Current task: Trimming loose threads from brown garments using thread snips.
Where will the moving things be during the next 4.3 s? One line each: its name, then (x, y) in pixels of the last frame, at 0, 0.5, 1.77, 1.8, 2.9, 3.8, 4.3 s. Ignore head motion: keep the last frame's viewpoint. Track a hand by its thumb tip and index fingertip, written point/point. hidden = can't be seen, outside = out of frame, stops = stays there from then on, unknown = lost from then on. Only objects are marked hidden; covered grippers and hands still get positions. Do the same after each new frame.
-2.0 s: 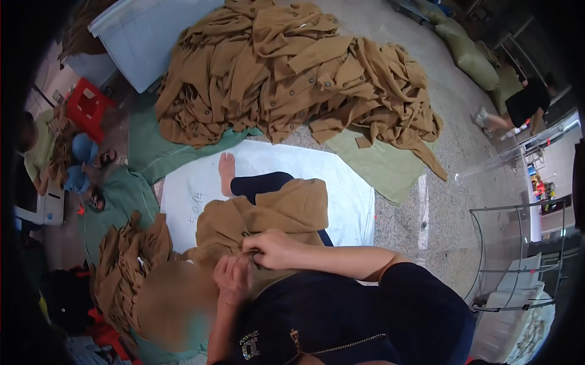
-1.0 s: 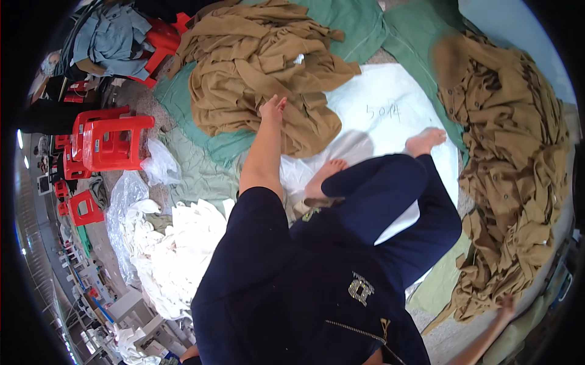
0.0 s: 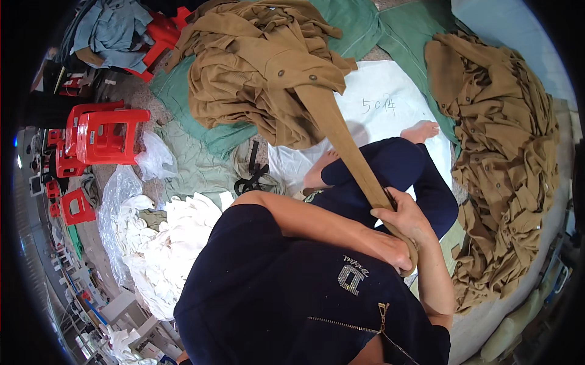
brown knit cardigan: (297, 78) (373, 98) (430, 264) (427, 258) (420, 251) (416, 205) (397, 197)
black thread snips: hidden hidden (443, 259) (443, 259) (431, 257) (425, 259) (442, 297)
left hand: (396, 273)/(389, 267) (342, 101)/(344, 78) (442, 224)/(431, 226) (446, 220)/(432, 225) (428, 242)/(429, 240) (419, 238)/(427, 236) (353, 125)/(349, 127)
right hand: (375, 211)/(377, 197) (483, 304)/(488, 288) (435, 270)/(445, 268) (426, 267)/(435, 263) (428, 262)/(432, 261) (421, 251)/(422, 251) (449, 295)/(450, 290)

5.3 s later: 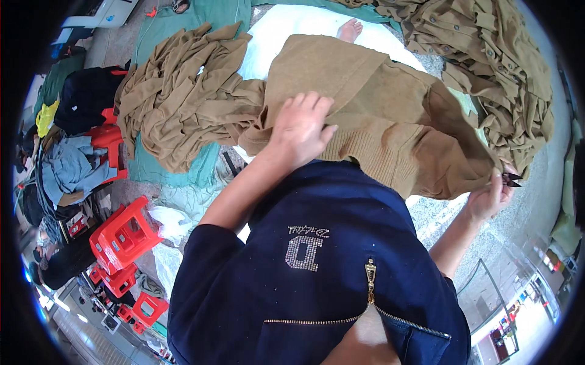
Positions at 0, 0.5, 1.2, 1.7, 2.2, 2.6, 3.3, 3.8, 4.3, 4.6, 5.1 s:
brown knit cardigan: (370, 114) (367, 106) (373, 86) (368, 88) (365, 90) (367, 89) (362, 106) stops
black thread snips: (510, 180) (414, 179) (362, 148) (373, 121) (371, 125) (372, 133) (394, 163) (395, 152) (386, 153) (383, 152) (394, 153)
left hand: (326, 126)/(328, 104) (337, 109)/(330, 106) (345, 137)/(343, 124) (349, 127)/(344, 113) (351, 115)/(347, 106) (352, 124)/(344, 111) (286, 118)/(284, 116) (349, 140)/(341, 142) (372, 143)/(366, 151) (373, 144)/(367, 151) (336, 117)/(339, 111)
right hand: (495, 171)/(503, 167) (402, 170)/(399, 159) (352, 135)/(353, 133) (357, 127)/(363, 117) (364, 119)/(373, 117) (362, 125)/(372, 124) (380, 159)/(387, 146) (383, 159)/(391, 146) (387, 162)/(396, 154) (386, 160)/(393, 153) (388, 154)/(391, 146)

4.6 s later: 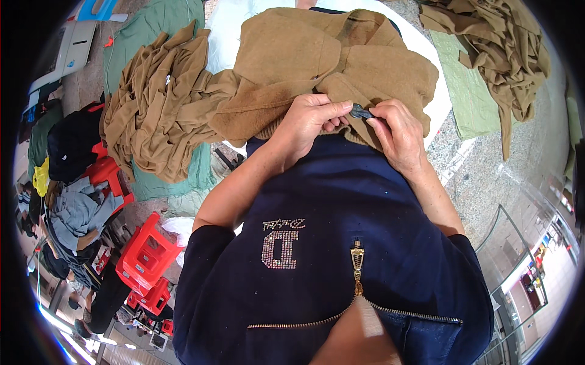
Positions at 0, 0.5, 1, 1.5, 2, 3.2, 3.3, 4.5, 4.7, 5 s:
brown knit cardigan: (331, 71) (332, 69) (316, 70) (326, 51) (320, 52) (323, 63) (325, 61) (341, 69) (342, 63) (332, 71)
black thread snips: (365, 113) (378, 111) (393, 124) (334, 111) (345, 81) (390, 94) (388, 96) (393, 99) (398, 99) (386, 106)
left hand: (351, 107)/(346, 116) (301, 89)/(303, 81) (250, 91)/(252, 87) (314, 93)/(310, 75) (317, 94)/(314, 73) (336, 95)/(340, 92) (342, 95)/(344, 90) (345, 54)/(350, 57) (348, 69)/(354, 73) (347, 112)/(344, 113)
right hand: (371, 121)/(377, 112) (371, 114)/(373, 104) (388, 98)/(383, 88) (336, 99)/(329, 87) (328, 85)/(333, 78) (369, 101)/(371, 92) (367, 102)/(369, 93) (369, 105)/(382, 91) (377, 98)/(383, 90) (383, 110)/(390, 96)

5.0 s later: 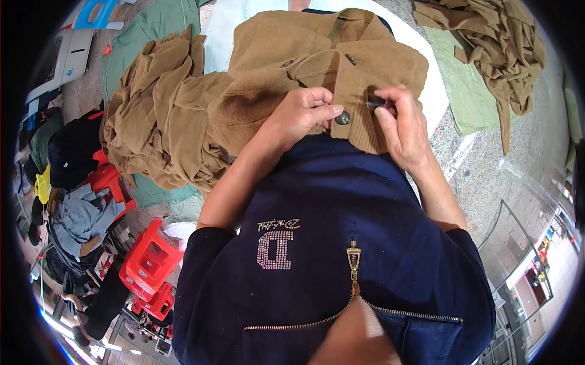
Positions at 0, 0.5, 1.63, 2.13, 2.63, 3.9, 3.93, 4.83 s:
brown knit cardigan: (324, 71) (323, 71) (310, 72) (306, 52) (298, 71) (242, 77) (240, 76) (251, 67)
black thread snips: (379, 103) (363, 118) (344, 65) (340, 52) (336, 57) (353, 108) (353, 105) (356, 69)
left hand: (341, 112)/(338, 113) (346, 107)/(344, 110) (249, 119)/(237, 113) (259, 94)/(257, 90) (244, 72)/(245, 67) (317, 81)/(315, 74) (317, 84)/(312, 76) (317, 98)/(298, 102)
right hand: (377, 108)/(384, 94) (363, 127)/(369, 116) (350, 75)/(355, 61) (337, 66)/(353, 45) (334, 65)/(345, 53) (341, 90)/(326, 83) (341, 89)/(325, 81) (335, 85)/(335, 73)

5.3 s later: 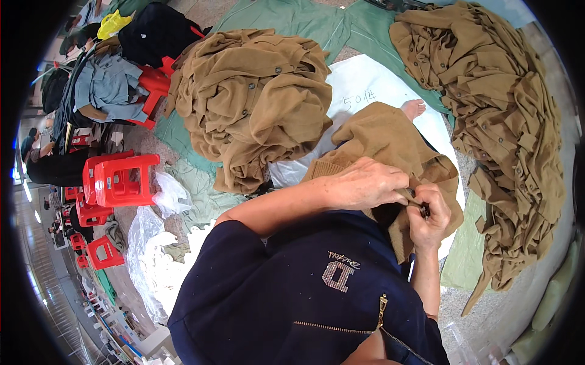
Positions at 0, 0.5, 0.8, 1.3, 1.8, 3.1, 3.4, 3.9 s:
brown knit cardigan: (391, 151) (395, 150) (399, 152) (405, 174) (434, 181) (432, 180) (417, 171) (384, 154)
black thread snips: (425, 210) (429, 199) (424, 199) (424, 217) (405, 243) (401, 228) (398, 225) (415, 213)
left hand: (399, 200)/(394, 189) (400, 202)/(387, 189) (405, 186)/(395, 183) (355, 170)/(345, 163) (402, 182)/(403, 179) (387, 170)/(390, 170) (395, 191)/(396, 180) (397, 207)/(405, 197)
right hand: (414, 204)/(419, 200) (408, 200)/(414, 196) (409, 195)/(414, 190) (409, 214)/(411, 210) (412, 214)/(418, 203) (398, 205)/(404, 199) (400, 213)/(404, 202) (401, 201)/(412, 190)

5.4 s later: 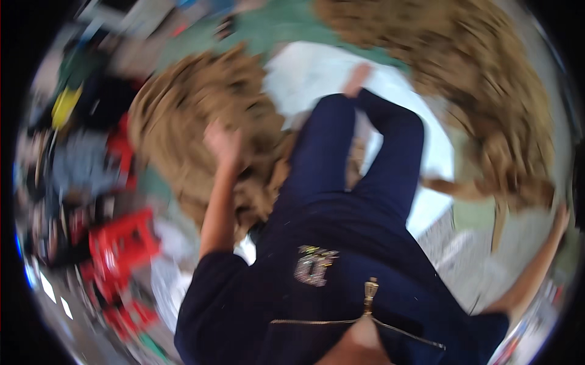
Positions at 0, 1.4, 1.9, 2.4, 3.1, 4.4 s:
brown knit cardigan: (507, 173) (482, 175) (482, 175) (482, 175) (482, 175) hidden
brown knit cardigan: (210, 119) (240, 153) (395, 153) (454, 169) (338, 163) (365, 170)
black thread snips: hidden (421, 142) hidden hidden (406, 182) (526, 211)
left hand: (230, 128)/(210, 116) (404, 198)/(399, 192) (282, 93)/(303, 73) (352, 79)/(406, 70) (267, 181)/(278, 168) (328, 72)/(326, 78)
right hand: (548, 196)/(548, 197) (401, 150)/(390, 135) (562, 190)/(562, 178) (569, 202)/(567, 185) (402, 187)/(404, 177) (513, 202)/(520, 190)

